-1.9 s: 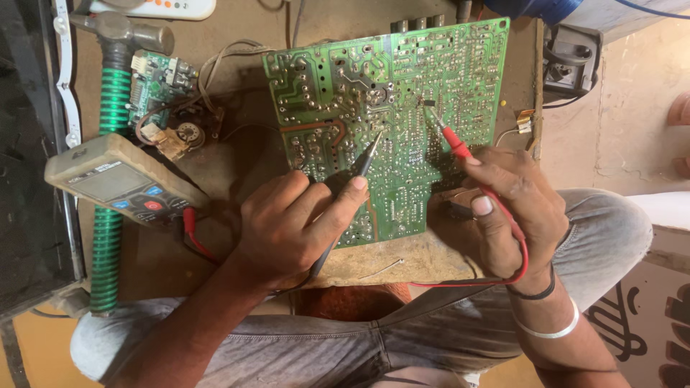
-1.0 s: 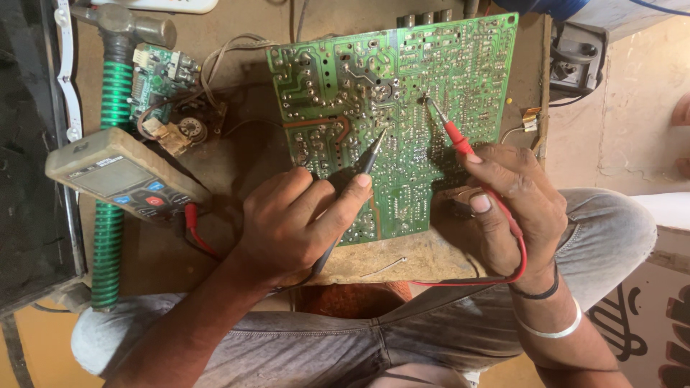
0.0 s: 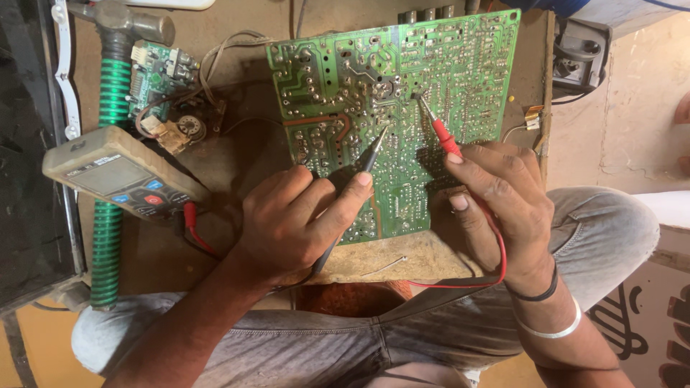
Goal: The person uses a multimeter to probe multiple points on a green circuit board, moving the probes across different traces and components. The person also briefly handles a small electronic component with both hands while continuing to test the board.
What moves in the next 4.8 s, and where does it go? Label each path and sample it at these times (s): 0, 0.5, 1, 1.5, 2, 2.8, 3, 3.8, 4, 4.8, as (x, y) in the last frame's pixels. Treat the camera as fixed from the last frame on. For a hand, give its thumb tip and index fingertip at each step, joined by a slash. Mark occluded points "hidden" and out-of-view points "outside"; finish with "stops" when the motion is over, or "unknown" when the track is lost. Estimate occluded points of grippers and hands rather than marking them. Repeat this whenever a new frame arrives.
red multimeter probe: (459, 162) (493, 204) (481, 206) (479, 207) (458, 221) (463, 212) (465, 213) (469, 243) (479, 245) (511, 215)
right hand: (453, 189)/(453, 157) (479, 202)/(488, 185) (462, 199)/(462, 178) (461, 201)/(460, 180) (435, 219)/(438, 203) (443, 210)/(444, 187) (443, 212)/(444, 188) (450, 239)/(435, 222) (463, 242)/(442, 224) (503, 235)/(502, 195)

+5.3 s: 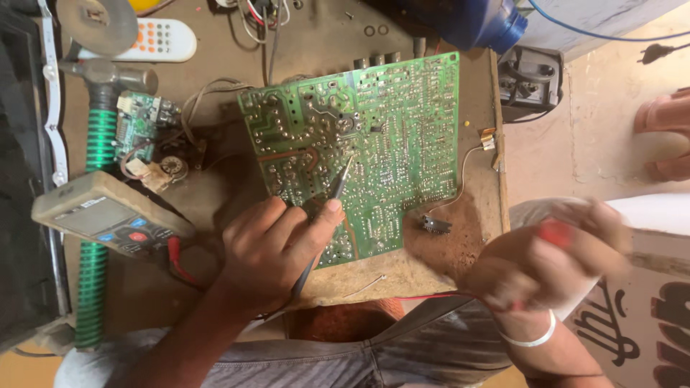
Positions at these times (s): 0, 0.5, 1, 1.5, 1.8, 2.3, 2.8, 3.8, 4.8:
red multimeter probe: (548, 246) (441, 220) (536, 321) (450, 247) (444, 239) (439, 240) (473, 268) (482, 284) (469, 276)
left hand: (325, 225)/(341, 202) (329, 231)/(340, 208) (331, 238)/(343, 208) (327, 236)/(346, 206) (325, 234)/(343, 203) (329, 233)/(342, 206) (334, 227)/(340, 207) stops
right hand: (487, 292)/(519, 238) (423, 242)/(424, 218) (484, 316)/(484, 292) (394, 298)/(437, 252) (382, 303)/(430, 243) (376, 318)/(433, 244) (404, 349)/(496, 287) (408, 348)/(492, 300) (395, 327)/(460, 278)

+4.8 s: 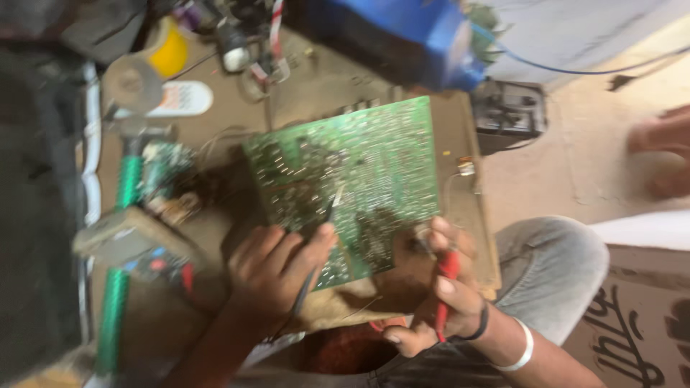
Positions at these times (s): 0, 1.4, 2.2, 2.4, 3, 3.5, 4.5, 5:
red multimeter probe: (446, 280) (435, 196) (396, 164) (394, 163) (393, 182) (464, 182) (465, 186) (419, 224)
black multimeter probe: (317, 248) (285, 241) (296, 255) (294, 254) (306, 276) (311, 253) stops
left hand: (326, 241)/(329, 226) (298, 237)/(296, 228) (305, 242)/(302, 230) (304, 243)/(300, 230) (320, 248)/(323, 236) stops
right hand: (386, 334)/(434, 279) (413, 215)/(415, 189) (370, 245)/(381, 154) (369, 246)/(378, 155) (362, 255)/(377, 158) (379, 250)/(465, 182) (377, 258)/(471, 183) (378, 264)/(408, 232)

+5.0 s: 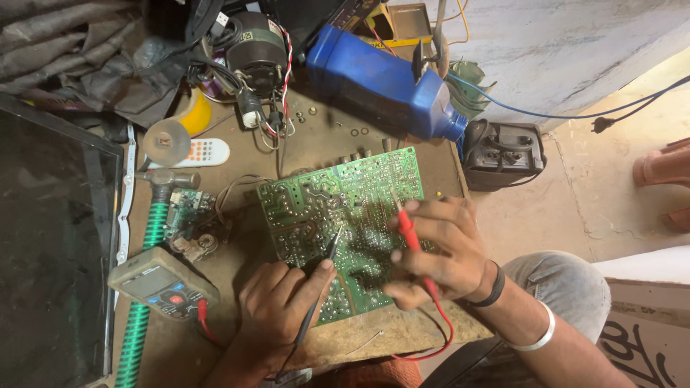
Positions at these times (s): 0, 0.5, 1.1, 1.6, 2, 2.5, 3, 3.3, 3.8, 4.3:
red multimeter probe: (415, 248) (451, 254) (478, 225) (475, 186) (470, 189) (430, 217) (430, 257) (430, 258) (427, 257) (423, 253)
black multimeter probe: (319, 280) (320, 279) (320, 277) (296, 287) (296, 290) (299, 287) (302, 288) (303, 287) (305, 285) (305, 281)
left hand: (329, 276)/(330, 261) (330, 275)/(331, 261) (331, 274)/(326, 259) (316, 275)/(283, 241) (317, 276)/(279, 253) (316, 279)/(270, 263) (314, 279)/(274, 257) (315, 275)/(277, 252) (316, 274)/(286, 241) (317, 273)/(293, 228)
right hand: (382, 287)/(405, 254) (441, 282)/(439, 251) (468, 244)/(483, 182) (472, 198)/(487, 142) (478, 195)/(484, 136) (460, 245)/(416, 187) (463, 261)/(382, 255) (460, 262)/(383, 255) (450, 262)/(381, 255) (433, 257)/(377, 248)

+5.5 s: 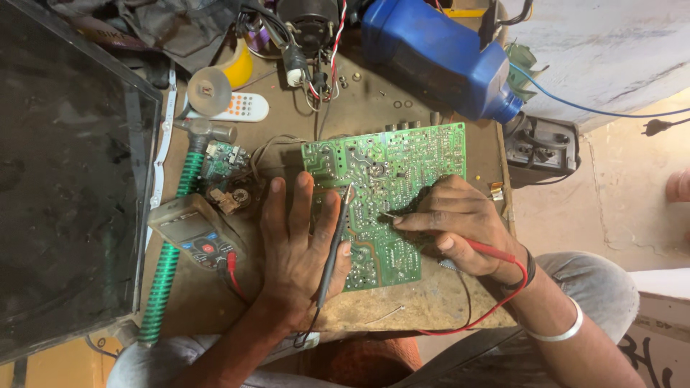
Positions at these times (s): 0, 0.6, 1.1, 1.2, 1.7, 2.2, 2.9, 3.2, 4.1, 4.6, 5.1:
red multimeter probe: (453, 237) (453, 234) (454, 236) (457, 232) (458, 220) (458, 218) (437, 259) (460, 255) (433, 251) (411, 312) (414, 310)
left hand: (345, 240)/(331, 193) (346, 241)/(330, 192) (347, 241)/(334, 189) (346, 239)/(334, 188) (348, 240)/(341, 187) (344, 240)/(340, 184) (345, 239)/(340, 184) (348, 239)/(341, 186) stops
right hand: (443, 239)/(404, 222) (440, 237)/(402, 220) (446, 236)/(405, 217) (449, 237)/(413, 203) (451, 241)/(434, 178) (432, 242)/(430, 177) (424, 292)/(404, 237) (444, 263)/(443, 223) (415, 257)/(386, 216) (395, 340)/(375, 295) (387, 336)/(353, 291)

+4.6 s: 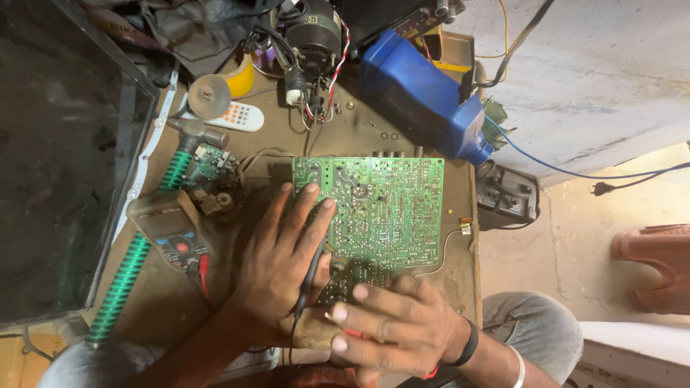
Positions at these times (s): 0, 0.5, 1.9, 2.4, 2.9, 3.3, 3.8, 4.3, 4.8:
red multimeter probe: (377, 344) (381, 342) (391, 317) (424, 333) (397, 320) (426, 320) (417, 319) (409, 313) (392, 325)
right hand: (358, 371)/(345, 323) (352, 365)/(323, 316) (371, 325)/(340, 309) (391, 341)/(359, 323) (365, 318)/(344, 301) (393, 313)/(370, 301) (378, 309)/(362, 294) (376, 296)/(362, 283) (360, 313)/(348, 296)

